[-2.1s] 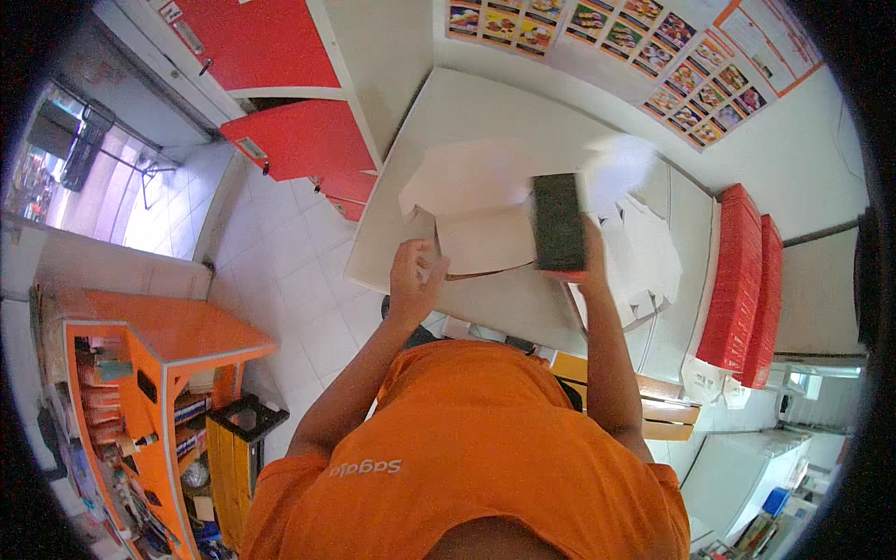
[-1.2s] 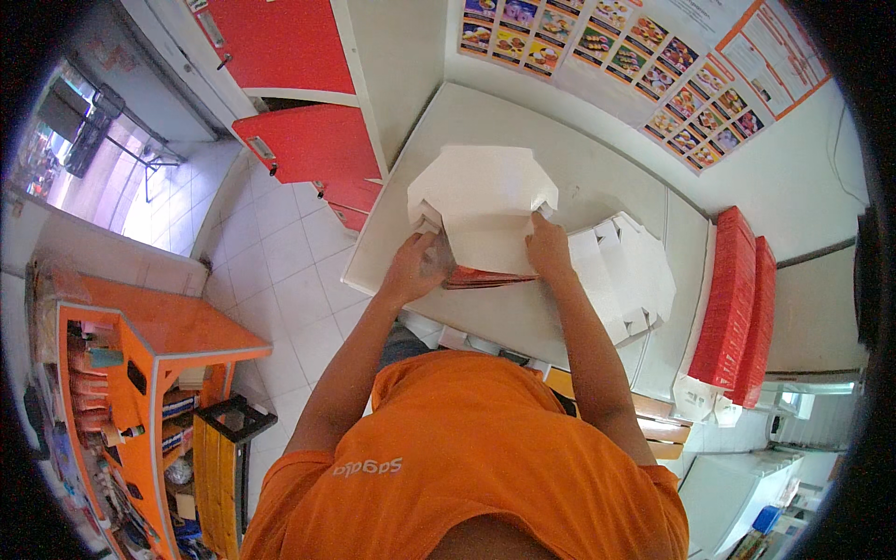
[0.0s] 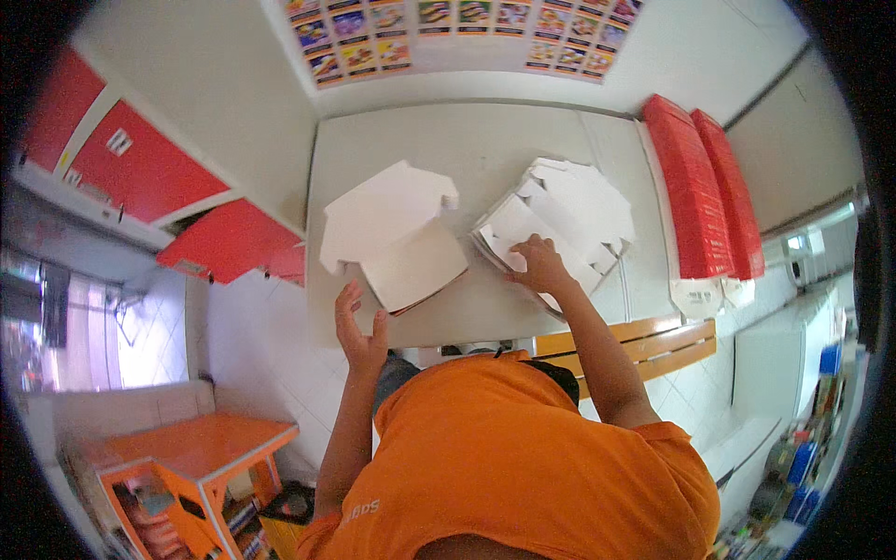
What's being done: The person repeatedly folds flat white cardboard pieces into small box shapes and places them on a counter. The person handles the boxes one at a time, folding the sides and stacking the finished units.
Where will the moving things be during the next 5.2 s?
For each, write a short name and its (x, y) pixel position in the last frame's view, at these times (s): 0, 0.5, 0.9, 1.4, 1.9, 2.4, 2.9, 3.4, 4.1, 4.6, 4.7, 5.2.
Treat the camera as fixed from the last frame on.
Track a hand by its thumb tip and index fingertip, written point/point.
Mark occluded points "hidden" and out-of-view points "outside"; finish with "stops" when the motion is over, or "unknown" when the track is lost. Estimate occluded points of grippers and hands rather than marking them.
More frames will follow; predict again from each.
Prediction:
red, green and white cardboard box: (560, 224) (561, 223) (497, 203) (425, 243) (391, 281) (424, 344) (382, 339) (420, 321) (321, 373) (320, 368) (333, 352) (298, 326)
left hand: (382, 308)/(362, 289) (492, 263)/(481, 232) (490, 205)/(492, 192) (423, 229)/(447, 220) (393, 264)/(412, 248) (444, 362)/(438, 338) (430, 367)/(423, 337) (431, 392)/(424, 344) (370, 366)/(386, 332) (382, 358)/(382, 332) (344, 350)/(360, 320) (352, 348)/(355, 341)
right hand: (507, 273)/(513, 250) (562, 263)/(577, 252) (522, 322)/(535, 307) (489, 318)/(509, 292) (453, 310)/(462, 306) (451, 332)/(461, 271) (454, 358)/(455, 330) (507, 298)/(478, 253) (417, 414)/(372, 363) (399, 379)/(371, 311) (404, 396)/(367, 332) (390, 360)/(369, 307)

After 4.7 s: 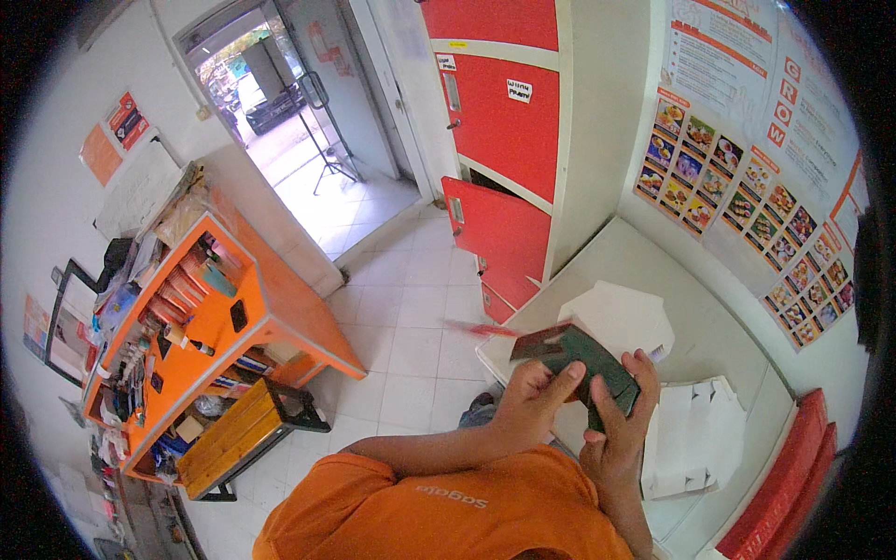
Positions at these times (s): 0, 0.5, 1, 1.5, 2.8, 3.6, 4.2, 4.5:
red, green and white cardboard box: (571, 364) (566, 326) (592, 390) (614, 377) (626, 392) (641, 327) (614, 336) (616, 338)
left hand: (576, 370)/(591, 365) (578, 374)/(577, 372) (558, 425)/(582, 412) (581, 409)/(608, 364) (602, 434)/(623, 398) (567, 370)/(575, 346) (553, 374)/(574, 354) (558, 370)/(572, 358)
right hand: (589, 425)/(602, 373) (583, 403)/(609, 362) (604, 425)/(626, 377) (594, 413)/(622, 377) (656, 385)/(669, 367) (638, 365)/(658, 356) (638, 365)/(643, 362) (631, 359)/(644, 366)

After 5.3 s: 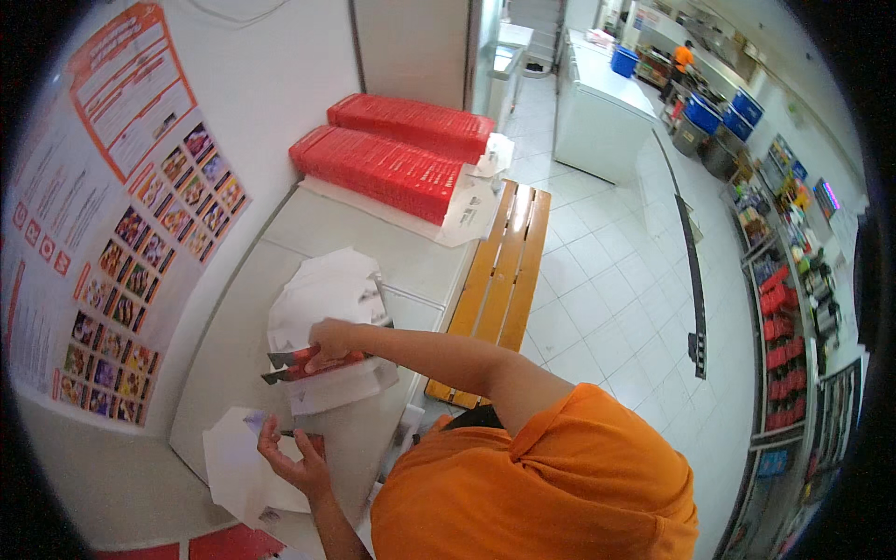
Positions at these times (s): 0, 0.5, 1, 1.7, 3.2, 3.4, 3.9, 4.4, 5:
red, green and white cardboard box: (325, 329) (327, 326) (202, 375) outside outside outside outside outside (244, 507)
left hand: (294, 431)/(276, 424) (378, 422)/(352, 397) (246, 451)/(225, 438) (263, 522)/(247, 511) outside outside outside outside (299, 545)/(265, 545)
right hand: (308, 367)/(320, 351) (298, 349)/(302, 342) (287, 461)/(265, 452) (288, 507)/(263, 493) outside outside (315, 557)/outside (318, 551)/(284, 546) (302, 455)/(290, 442)

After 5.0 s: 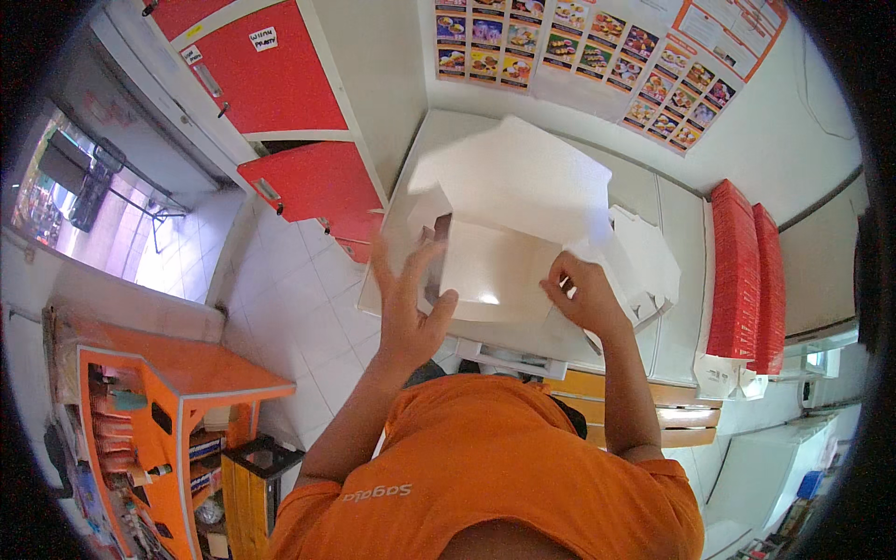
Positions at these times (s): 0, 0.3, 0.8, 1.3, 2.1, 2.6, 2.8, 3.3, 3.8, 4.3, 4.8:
red, green and white cardboard box: (511, 231) (506, 254) (486, 209) (481, 216) (513, 181) stops
red, green and white cardboard box: (644, 263) (644, 263) (644, 263) (644, 263) (634, 252) (636, 235) (596, 193) (610, 208) (604, 281) (615, 264) (593, 276)
left hand: (451, 292)/(442, 251) (518, 294)/(497, 242) (449, 270)/(445, 241) (438, 278)/(453, 255) (466, 273)/(447, 244) (579, 297)/(574, 289) (560, 221)/(563, 229) (547, 231)/(559, 230) (576, 319)/(576, 304) (574, 302)/(572, 282) (560, 349)/(573, 293)
right hand: (545, 281)/(557, 267) (540, 227)/(562, 207) (527, 235)/(540, 218) (527, 232)/(529, 223) (572, 286)/(577, 276) (624, 290)/(640, 279) (562, 328)/(576, 309) (571, 294)/(586, 295) (614, 293)/(642, 247) (582, 325)/(585, 290) (634, 327)/(628, 274)

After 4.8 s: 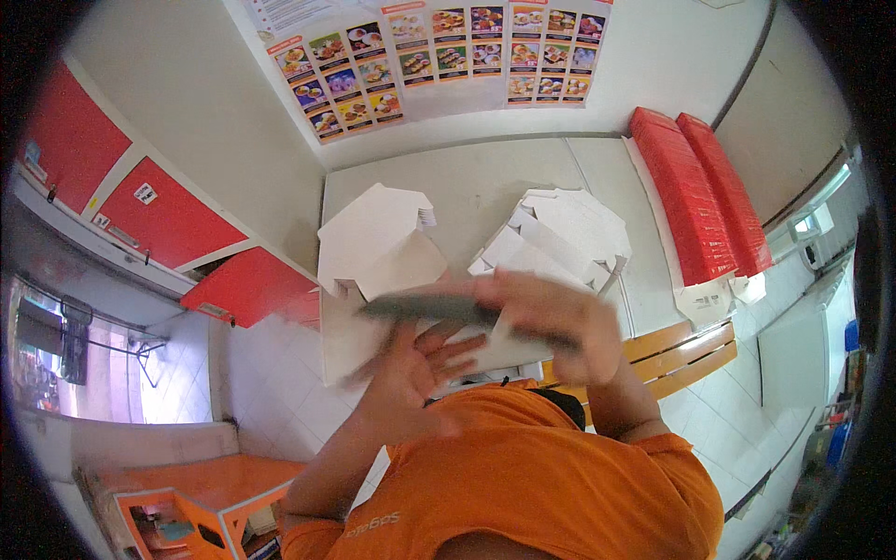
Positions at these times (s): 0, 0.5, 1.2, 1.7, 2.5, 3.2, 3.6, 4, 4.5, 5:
red, green and white cardboard box: (455, 315) (374, 344) (427, 339) (435, 319) (434, 275) (383, 199) (379, 243) (377, 253) (375, 252) (382, 246)
left hand: (457, 390)/(463, 327) (379, 340)/(381, 310) (437, 396)/(423, 383) (441, 383)/(421, 340) (398, 342)/(362, 302) (368, 300)/(349, 284) (382, 304)/(364, 281) (384, 310)/(372, 279) (382, 315)/(369, 289) (430, 331)/(426, 309)
right hand: (530, 342)/(501, 293) (450, 407)/(414, 348) (477, 369)/(452, 323) (458, 361)/(457, 326) (495, 346)/(514, 322) (424, 224)/(433, 194) (439, 236)/(438, 211) (438, 235)/(436, 216) (440, 234)/(453, 222) (521, 321)/(525, 293)

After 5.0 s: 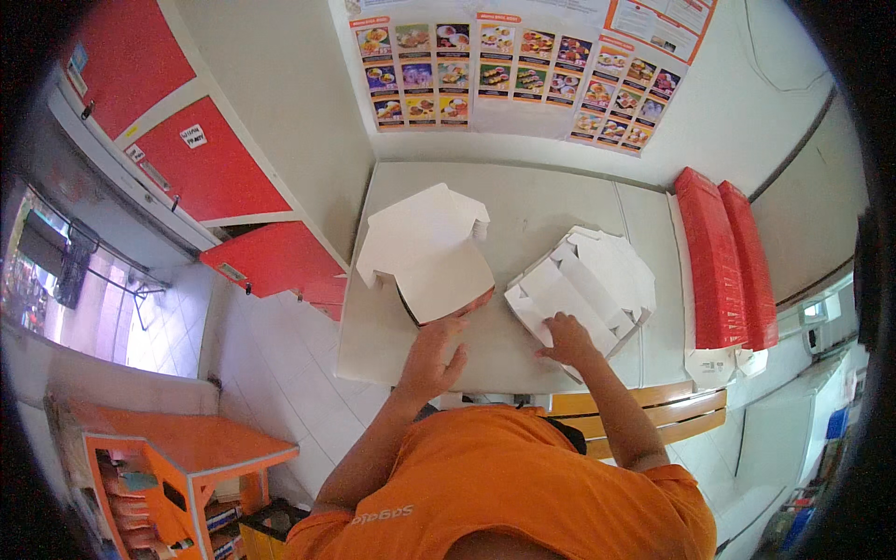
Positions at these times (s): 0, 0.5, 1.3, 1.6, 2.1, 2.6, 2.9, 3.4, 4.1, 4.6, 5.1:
red, green and white cardboard box: (585, 294) (586, 292) (627, 259) (585, 294) (584, 302) (628, 291) (622, 240) (549, 276) (569, 352) (537, 348) (538, 356)
left hand: (462, 347)/(463, 325) (456, 353)/(459, 335) (519, 346)/(515, 304) (513, 367)/(517, 337) (530, 371)/(550, 333) (562, 309)/(573, 263) (579, 265)/(579, 250) (542, 279)/(550, 273) (543, 357)/(533, 332) (535, 368)/(533, 350) (548, 379)/(553, 359)
right hand: (541, 352)/(549, 324) (570, 316)/(578, 315) (645, 308)/(650, 309) (554, 346)/(556, 346) (554, 324)/(569, 330) (641, 328)/(651, 324) (599, 354)/(614, 335) (559, 356)/(576, 349) (614, 349)/(660, 340) (568, 346)/(585, 297) (588, 344)/(591, 308)

